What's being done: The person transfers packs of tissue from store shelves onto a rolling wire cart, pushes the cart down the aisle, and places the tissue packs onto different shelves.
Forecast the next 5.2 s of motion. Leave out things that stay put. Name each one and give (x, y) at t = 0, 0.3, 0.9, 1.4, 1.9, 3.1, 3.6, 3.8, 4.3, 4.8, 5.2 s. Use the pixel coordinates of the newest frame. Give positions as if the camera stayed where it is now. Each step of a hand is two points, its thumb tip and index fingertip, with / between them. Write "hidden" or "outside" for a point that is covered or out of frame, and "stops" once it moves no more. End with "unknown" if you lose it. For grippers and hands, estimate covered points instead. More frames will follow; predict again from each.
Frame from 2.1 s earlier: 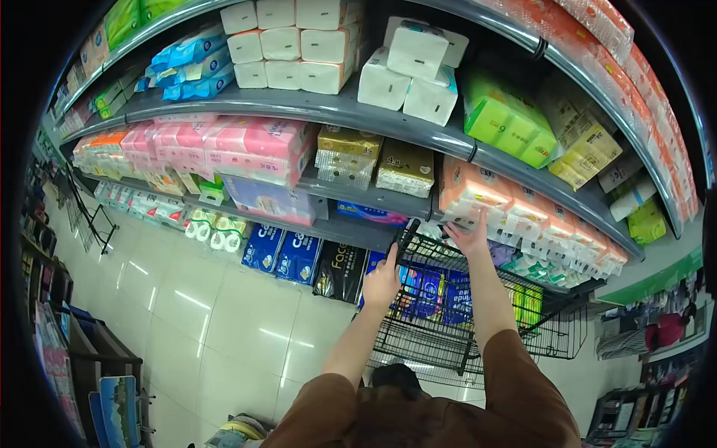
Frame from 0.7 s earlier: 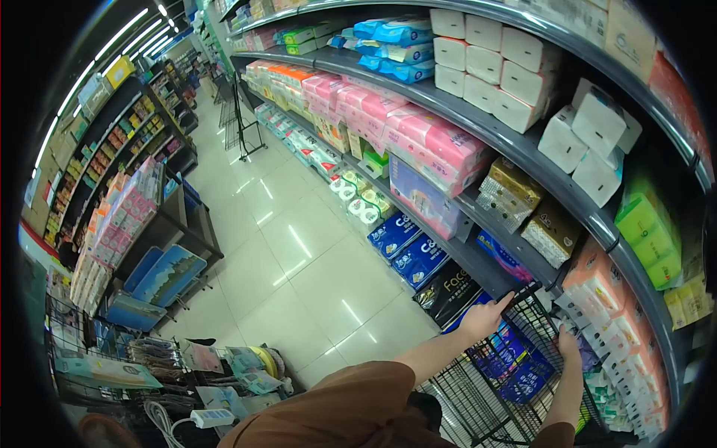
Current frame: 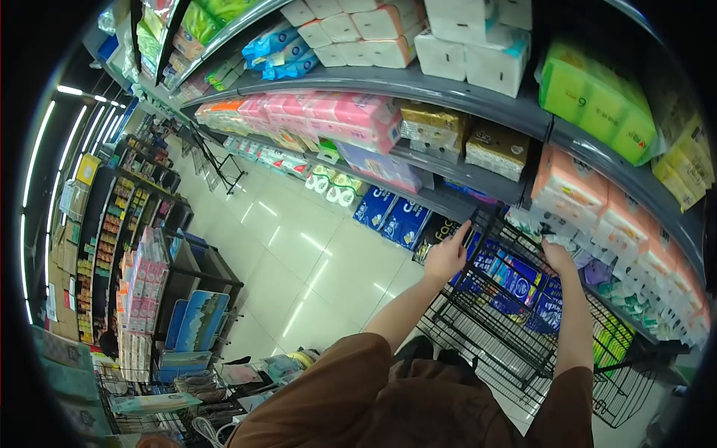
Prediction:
black wire rolling cart: (521, 314) (535, 324) (545, 319) (539, 304) (521, 313) (541, 322) (546, 332) stops
orange tissue multipack: (569, 188) (569, 188) (569, 188) (569, 188) (565, 182) (552, 212) (540, 261) (534, 287) (470, 300) (469, 282) (464, 280)
left hand: (461, 248)/(466, 221) (466, 249)/(472, 223) (461, 255)/(467, 228) (458, 255)/(464, 228) (458, 256)/(462, 230) (462, 254)/(467, 229) (510, 250)/(528, 260) (514, 275)/(533, 285) (423, 324)/(432, 316) (392, 306)/(415, 308) (408, 333)/(411, 331)
right hand: (544, 236)/(542, 256) (546, 243)/(546, 257) (569, 230)/(574, 227) (590, 212)/(569, 221) (581, 198)/(566, 195) (561, 273)/(558, 260) (516, 351)/(517, 339) (503, 376)/(504, 366) (455, 386)/(454, 376) (441, 363)/(440, 354) (587, 311)/(584, 301)

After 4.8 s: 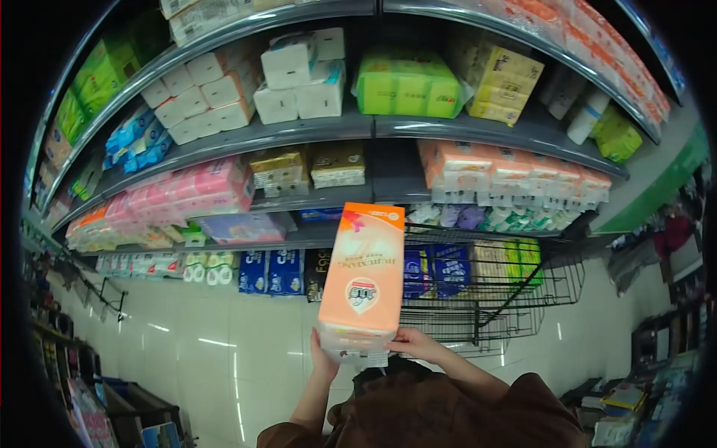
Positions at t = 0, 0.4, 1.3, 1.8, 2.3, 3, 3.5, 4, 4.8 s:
orange tissue multipack: (459, 167) (459, 167) (462, 165) (459, 165) (454, 167) (475, 199) (475, 289) (434, 287) (425, 281)
left hand: (316, 329)/(335, 321) (344, 352)/(346, 350) (381, 376)/(377, 375) (386, 403)/(379, 404) (381, 374)/(376, 372) (434, 329)/(445, 326) (431, 316)/(457, 310) (397, 340)/(420, 334) (424, 352)/(432, 351)
right hand: (386, 344)/(380, 338) (471, 233)/(464, 231) (479, 173)/(469, 178) (472, 176)/(465, 188) (469, 183)/(458, 187) (498, 241)/(486, 240) (489, 365)/(481, 362) (444, 356)/(438, 359) (531, 243)/(523, 239)

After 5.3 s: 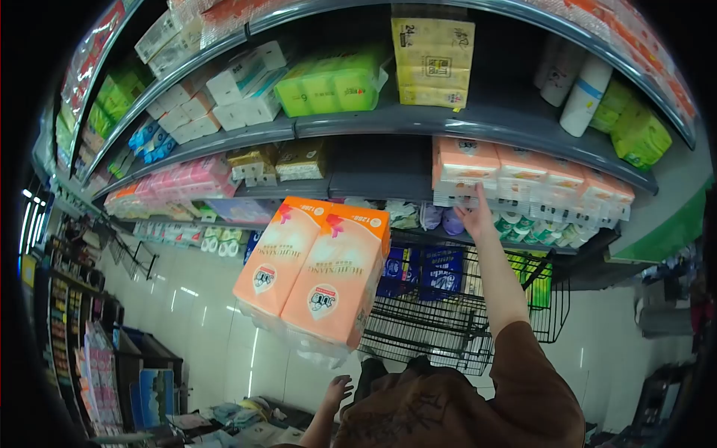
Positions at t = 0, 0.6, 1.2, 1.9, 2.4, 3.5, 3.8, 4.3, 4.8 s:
orange tissue multipack: (466, 166) (458, 173) (466, 238) (394, 299) (404, 287) (401, 293) stops
orange tissue multipack: (523, 174) (523, 174) (523, 174) (523, 174) (523, 174) (523, 174) (517, 172) (529, 214) (504, 323)
left hand: (345, 380)/(349, 377) (399, 362)/(403, 358) (413, 270)/(444, 259) (343, 359)/(373, 353) (378, 344)/(396, 339) (388, 403)/(389, 396) (395, 400)/(396, 394) (485, 319)/(494, 314) (461, 349)/(480, 348)
right hand: (479, 186)/(473, 187) (468, 194)/(460, 199) (468, 329)/(466, 333) (386, 373)/(385, 367) (402, 402)/(399, 396) (530, 187)/(514, 191) (525, 182)/(517, 179) (537, 253)/(529, 240) (502, 407)/(494, 402)

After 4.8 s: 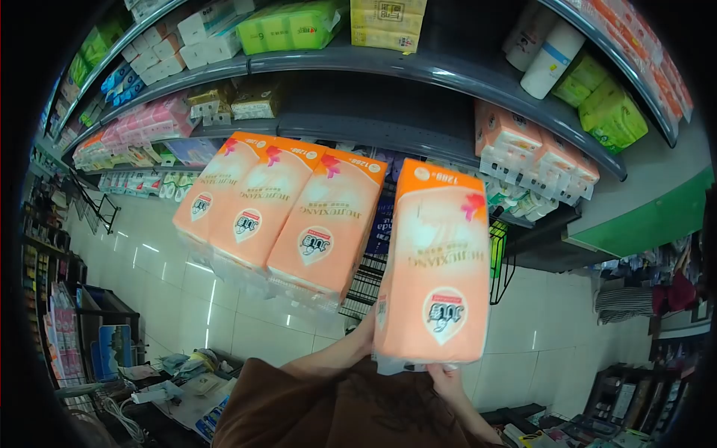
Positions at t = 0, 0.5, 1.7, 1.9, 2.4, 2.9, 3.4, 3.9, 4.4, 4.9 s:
orange tissue multipack: (435, 267) (400, 250) stops
orange tissue multipack: (507, 137) (507, 137) (507, 137) (507, 137) (507, 137) (513, 140) (523, 157) (501, 270) (468, 275) (468, 271)
left hand: (388, 291)/(411, 295) (348, 310)/(372, 304) (376, 326)/(377, 317) (365, 319)/(370, 308) (375, 315)/(384, 301) (374, 348)/(373, 343) (446, 331)/(451, 329) (455, 297)/(474, 293) (414, 319)/(434, 315) (424, 340)/(432, 332)
right hand: (429, 360)/(422, 355) (386, 327)/(381, 325) (516, 167)/(507, 173) (481, 190)/(472, 195) (506, 173)/(504, 173) (525, 157)/(515, 153) (535, 188)/(524, 182) (503, 353)/(499, 351) (457, 347)/(451, 343) (454, 354)/(444, 352)

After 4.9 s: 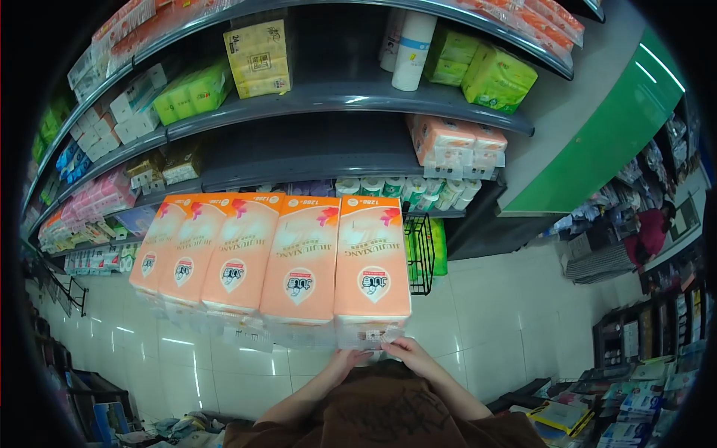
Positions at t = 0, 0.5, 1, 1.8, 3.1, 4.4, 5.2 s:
black wire rolling cart: (263, 274) (263, 274) (285, 280) (281, 291) (271, 325) (145, 332) (138, 328)
orange tissue multipack: (157, 249) (157, 249) (158, 241) (152, 247) (138, 323) (71, 297) (69, 295)
orange tissue multipack: (193, 253) (193, 253) (190, 243) (180, 258) (168, 326) (81, 305) (78, 302)
orange tissue multipack: (242, 255) (242, 255) (233, 247) (223, 267) (209, 326) (93, 314) (91, 312)
orange tissue multipack: (304, 264) (304, 264) (291, 253) (278, 282) (266, 325) (109, 325) (110, 323)
orange tissue multipack: (372, 265) (373, 262) (358, 255) (347, 291) (337, 316) (137, 339) (136, 336)
left hand: (355, 341)/(365, 333) (368, 331)/(372, 328) (393, 366)/(388, 361) (411, 307)/(397, 319) (396, 324)/(394, 319) (175, 364)/(178, 360) (163, 360)/(166, 356)
right hand: (385, 346)/(377, 347) (441, 286)/(433, 286) (420, 214)/(418, 203) (401, 244)/(391, 232) (369, 248)/(359, 247) (151, 298)/(150, 295) (141, 296)/(139, 294)

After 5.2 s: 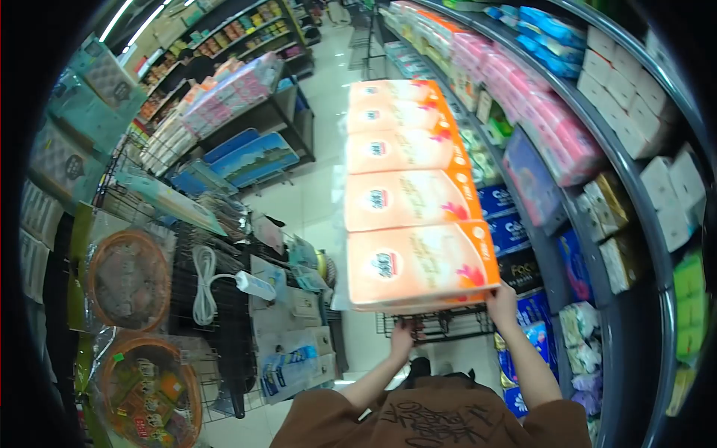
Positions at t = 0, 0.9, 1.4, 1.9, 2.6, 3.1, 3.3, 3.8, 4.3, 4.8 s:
black wire rolling cart: (414, 218) (395, 153) (389, 112) (387, 90) (393, 83) (384, 92) stops
orange tissue multipack: (394, 92) (380, 56) (371, 38) (367, 30) (369, 31) (362, 30) stops
orange tissue multipack: (399, 115) (383, 70) (373, 46) (369, 35) (374, 37) (362, 32) stops
orange tissue multipack: (404, 150) (386, 88) (376, 56) (373, 43) (383, 46) (364, 33) (364, 33) (364, 33) (364, 33) hidden
orange tissue multipack: (411, 198) (392, 113) (381, 71) (377, 53) (391, 56) (362, 33) (362, 33) hidden hidden hidden
orange tissue multipack: (421, 263) (400, 152) (388, 92) (384, 66) (396, 64) (363, 36) (363, 36) hidden hidden hidden
left hand: (409, 321)/(414, 321) (398, 196)/(402, 198) (387, 121)/(391, 123) (381, 85)/(384, 88) (309, 135)/(308, 139) (310, 84)/(312, 87) (313, 68)/(314, 71) (305, 72)/(306, 73) (321, 38)/(322, 39) (349, 16)/(352, 14)
right hand: (488, 287)/(488, 279) (460, 156)/(457, 149) (431, 91)/(430, 89) (412, 62)/(414, 62) (414, 56)/(414, 55) (354, 20)/(356, 19) (327, 24)/(328, 24) (332, 16)/(335, 17) (371, 36)/(375, 35) (359, 29)/(364, 27)

